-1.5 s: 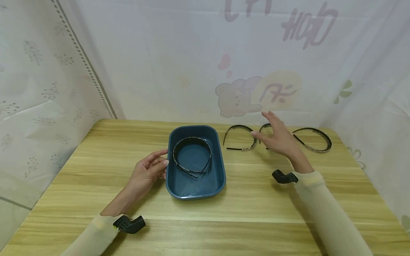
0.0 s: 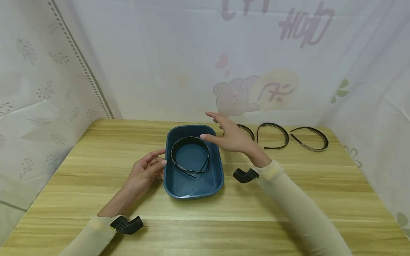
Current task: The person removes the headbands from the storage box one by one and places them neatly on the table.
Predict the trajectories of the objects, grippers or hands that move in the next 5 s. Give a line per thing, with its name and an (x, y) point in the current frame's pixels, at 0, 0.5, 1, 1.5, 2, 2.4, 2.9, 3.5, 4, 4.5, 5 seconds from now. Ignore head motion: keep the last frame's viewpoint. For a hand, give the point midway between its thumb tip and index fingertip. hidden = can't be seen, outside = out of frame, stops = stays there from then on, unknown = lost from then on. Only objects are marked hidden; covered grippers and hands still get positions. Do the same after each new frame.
black toothed headband: (190, 154) (190, 154) (190, 154) (190, 154) (190, 154) (190, 154) (189, 152) (187, 146) (188, 135) (205, 128) (225, 126)
right hand: (199, 124) (185, 128) (182, 131) (179, 135) (183, 138) (183, 136) (183, 133) (185, 127) (193, 118) (214, 112) (236, 114)

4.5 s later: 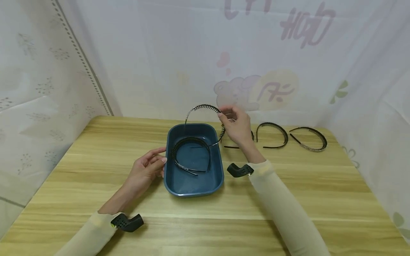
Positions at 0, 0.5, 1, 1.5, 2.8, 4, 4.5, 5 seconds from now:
black toothed headband: (206, 126) (226, 125) (240, 135) (243, 150) (245, 166) stops
right hand: (214, 111) (236, 113) (249, 126) (252, 141) (248, 153) (230, 134) (215, 129) (198, 129)

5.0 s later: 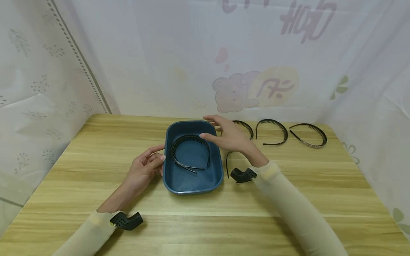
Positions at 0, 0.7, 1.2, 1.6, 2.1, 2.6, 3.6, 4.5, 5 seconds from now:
black toothed headband: (191, 153) (191, 153) (191, 153) (191, 153) (191, 154) (190, 153) (184, 143) (193, 133) (220, 127)
right hand: (197, 127) (180, 129) (177, 133) (177, 138) (180, 136) (181, 134) (185, 124) (199, 114) (228, 108)

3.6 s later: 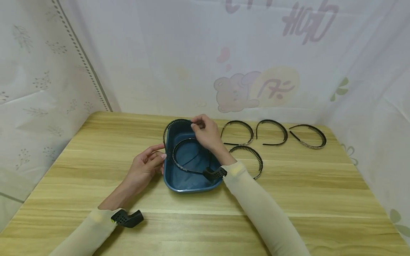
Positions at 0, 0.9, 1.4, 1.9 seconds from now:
black toothed headband: (185, 142) (195, 132) (221, 126) (245, 124)
right hand: (186, 123) (201, 113) (229, 108) (255, 108)

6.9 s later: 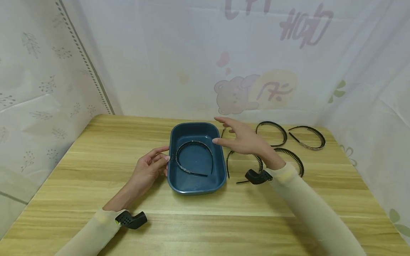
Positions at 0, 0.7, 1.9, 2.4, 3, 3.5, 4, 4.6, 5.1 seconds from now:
black headband with silver decorations: (195, 158) (195, 158) (194, 158) (192, 160) (194, 153) (205, 143) (227, 137) (263, 133) (292, 138)
right hand: (209, 129) (185, 129) (180, 144) (181, 144) (186, 133) (203, 123) (229, 118) (267, 117) (300, 125)

